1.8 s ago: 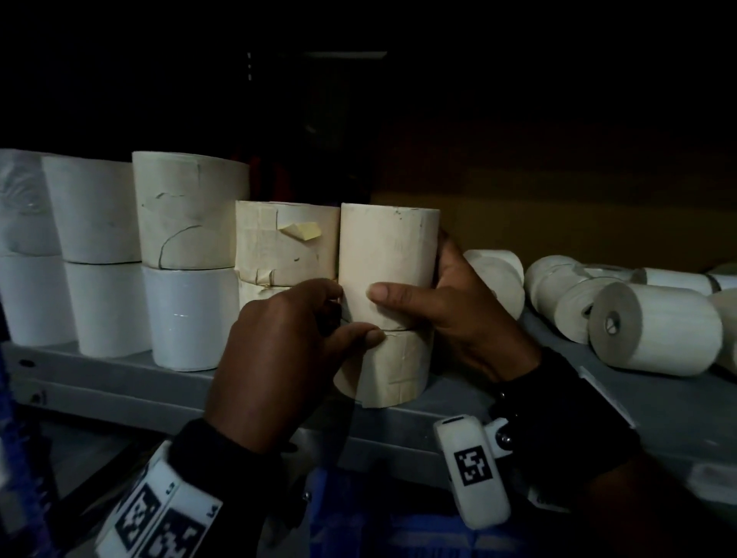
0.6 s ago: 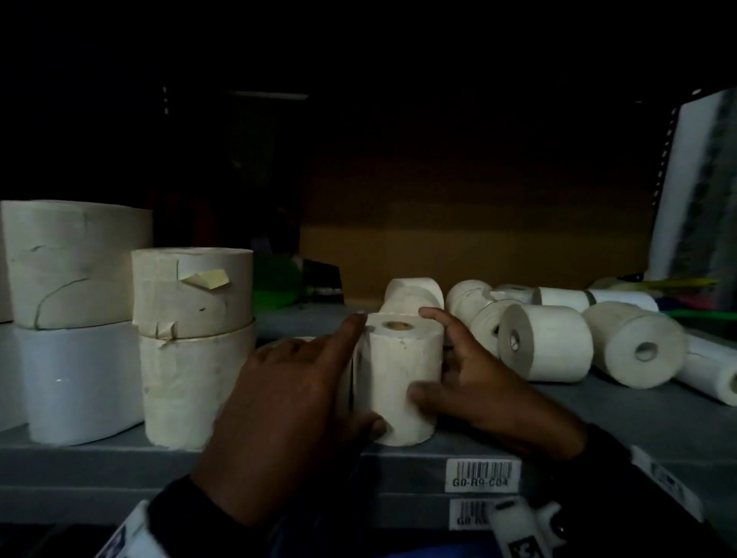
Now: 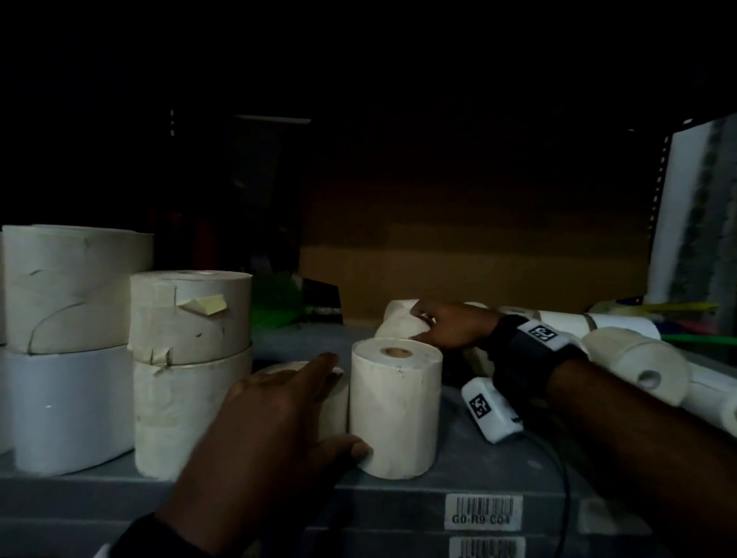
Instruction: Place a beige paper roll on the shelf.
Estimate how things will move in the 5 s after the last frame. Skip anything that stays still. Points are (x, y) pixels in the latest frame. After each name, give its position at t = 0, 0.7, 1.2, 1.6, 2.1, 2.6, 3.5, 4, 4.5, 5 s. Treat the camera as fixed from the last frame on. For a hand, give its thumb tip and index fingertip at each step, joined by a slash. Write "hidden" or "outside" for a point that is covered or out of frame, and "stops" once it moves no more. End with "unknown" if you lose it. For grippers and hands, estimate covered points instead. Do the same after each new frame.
short smooth beige paper roll: (403, 328) (387, 326) (392, 265) (272, 256) (291, 312) (290, 322) (296, 334) (297, 351) stops
left hand: (376, 453)/(347, 349) (368, 439)/(349, 354) (351, 402)/(333, 331) (303, 286)/(305, 267) (326, 407)/(246, 294) (306, 431)/(246, 348) (306, 428)/(255, 349) (306, 430)/(263, 368) (300, 430)/(258, 375) (301, 427)/(258, 368)
right hand: (404, 342)/(411, 316) (393, 352)/(387, 303) (396, 298)/(395, 219) (293, 348)/(285, 204) (265, 316)/(249, 250) (277, 347)/(245, 253) (287, 343)/(264, 284) (283, 357)/(257, 301) (290, 362)/(262, 294) (278, 357)/(263, 296)

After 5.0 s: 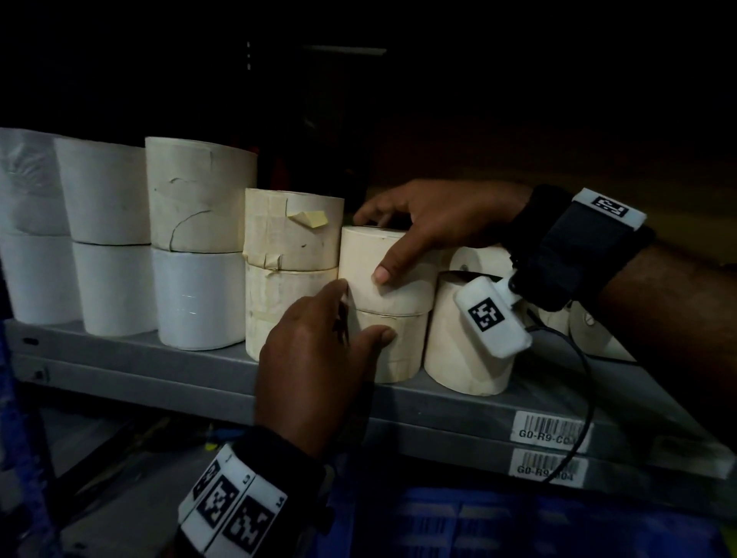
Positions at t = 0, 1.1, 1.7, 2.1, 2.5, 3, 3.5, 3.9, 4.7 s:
tall beige paper roll: (468, 339) (472, 334) (474, 334) (473, 333) (471, 333) (477, 333) (484, 334) (492, 340) (492, 340)
short smooth beige paper roll: (387, 270) (414, 265) stops
left hand: (393, 333)/(352, 281) (441, 312)/(410, 213) (433, 306)/(414, 227) (433, 306)/(416, 233) (435, 307)/(415, 233) (430, 309)/(407, 230) (435, 302)/(424, 223) (532, 269)/(512, 212) (592, 276)/(528, 259)
right hand: (373, 271)/(354, 219) (475, 333)/(496, 274) (473, 346)/(478, 293) (474, 349)/(476, 295) (466, 344)/(477, 294) (476, 347)/(477, 297) (522, 291)/(505, 265) (523, 280)/(482, 276) (642, 322)/(623, 283)

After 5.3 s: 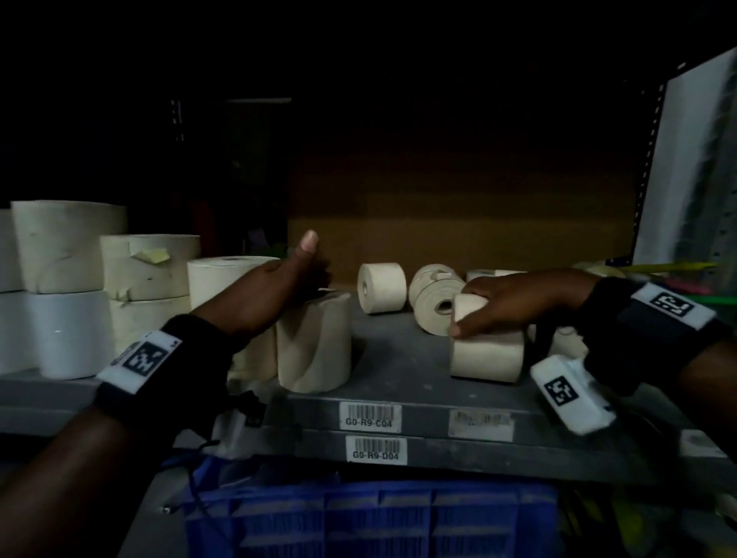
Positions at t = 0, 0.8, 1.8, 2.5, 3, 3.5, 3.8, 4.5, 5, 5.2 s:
short beige paper roll: (381, 288) (381, 288) (367, 287) (390, 311) (396, 320) (411, 348) (403, 350) (393, 355) stops
wide beige paper roll: (487, 338) (477, 330) hidden hidden hidden (450, 309) stops
left hand: (316, 232)/(334, 261) (289, 251)/(299, 262) (330, 309)/(341, 286) (328, 309)/(339, 287) (323, 308)/(335, 288) (345, 343)/(352, 312) (380, 402)/(371, 354) (405, 404)/(368, 379) (401, 406)/(362, 383) (400, 406)/(360, 382)
right hand: (457, 332)/(463, 297) (470, 334)/(449, 277) (348, 276)/(352, 270) (369, 301)/(381, 297) (371, 310)/(380, 305) (401, 319)/(391, 319) (414, 310)/(401, 310) (393, 360)/(405, 302) (390, 359)/(402, 312) (390, 356)/(402, 312)

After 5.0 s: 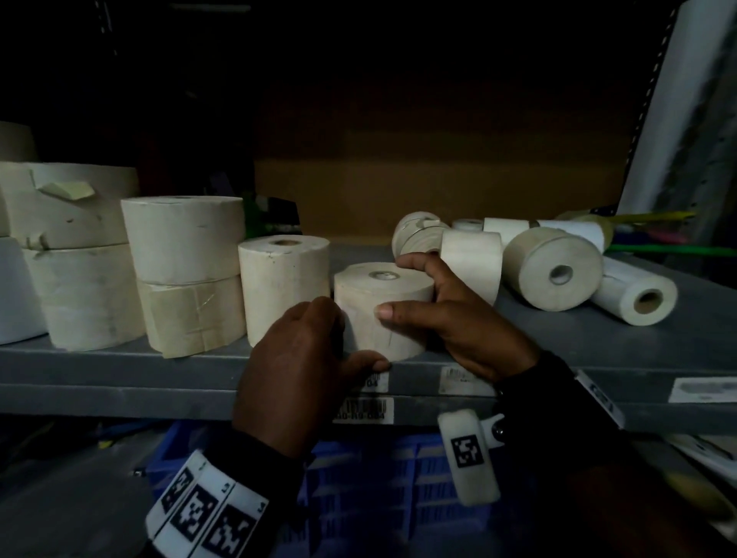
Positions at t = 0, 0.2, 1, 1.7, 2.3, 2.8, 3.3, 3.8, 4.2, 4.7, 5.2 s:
short beige paper roll: (383, 311) (385, 311) (401, 317) (401, 317) (401, 317) (401, 317) (401, 317) (395, 324) (386, 326) stops
wide beige paper roll: (471, 265) (471, 265) (482, 269) (481, 299) (516, 298) (455, 203) (402, 244) (397, 245) (388, 246) stops
left hand: (391, 366)/(346, 341) (390, 365)/(344, 341) (403, 282)/(392, 294) (399, 283)/(387, 293) (350, 299)/(379, 281) (387, 271)/(380, 227) (395, 306)/(369, 237) (395, 315)/(352, 263) (388, 328)/(346, 269) (381, 335)/(346, 276) (388, 341)/(365, 286)
right hand: (378, 315)/(389, 262) (378, 311)/(389, 262) (453, 251)/(458, 245) (447, 346)/(460, 251) (471, 318)/(485, 235) (437, 187)/(472, 164) (394, 256)/(422, 197) (398, 285)/(405, 235) (396, 286)/(401, 237) (403, 275)/(397, 246) (394, 284)/(390, 254)

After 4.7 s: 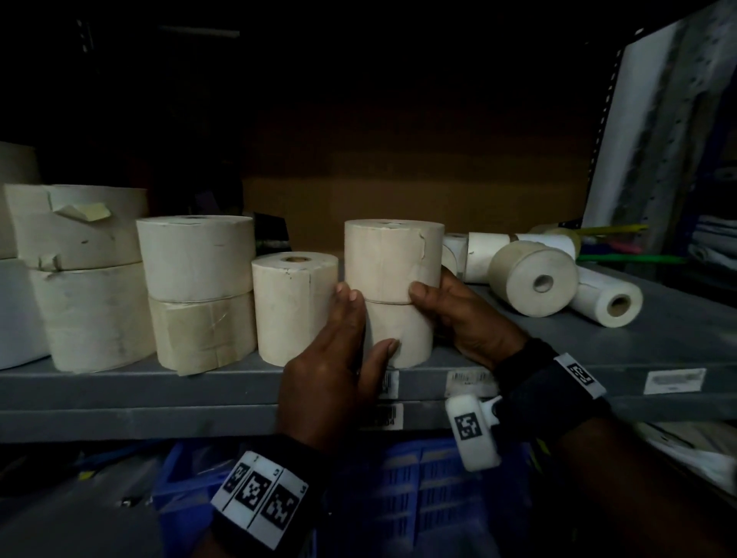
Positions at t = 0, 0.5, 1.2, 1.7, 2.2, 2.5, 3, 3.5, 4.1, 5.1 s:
beige paper roll with torn edge: (449, 264) (449, 264) (449, 264) (449, 264) (449, 264) (449, 264) (449, 264) (449, 264) (438, 269) (458, 298)
left hand: (392, 344)/(356, 289) (397, 349)/(374, 298) (383, 329)/(345, 286) (382, 328)/(351, 289) (404, 295)/(359, 276) (431, 235)/(397, 186) (449, 208)/(393, 234) (444, 165)/(388, 229) (445, 182)/(386, 234) (442, 182)/(389, 232)
right hand: (408, 287)/(398, 261) (402, 295)/(392, 268) (416, 280)/(395, 262) (414, 275)/(391, 260) (412, 275)/(388, 265) (426, 252)/(391, 263) (444, 240)/(403, 254) (450, 217)/(450, 223) (435, 262)/(432, 241) (419, 266)/(437, 277)

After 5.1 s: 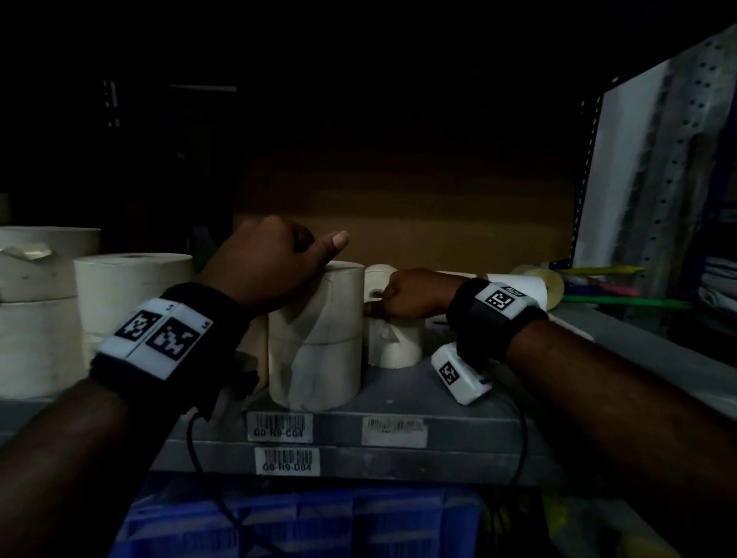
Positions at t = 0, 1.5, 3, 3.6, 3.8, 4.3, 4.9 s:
beige paper roll with torn edge: (395, 339) (412, 364) (356, 177) (309, 231) stops
left hand: (345, 230)/(306, 275) (344, 238)/(308, 277) (253, 313)/(248, 278) (316, 284)/(294, 242) (302, 268)/(299, 239) (295, 272)/(301, 241) (297, 270)/(303, 244)
right hand: (359, 306)/(386, 317) (393, 359)/(383, 297) (354, 182)/(351, 134) (295, 201)/(300, 187) (335, 224)/(341, 184) (320, 271)/(358, 199) (307, 268)/(335, 209)

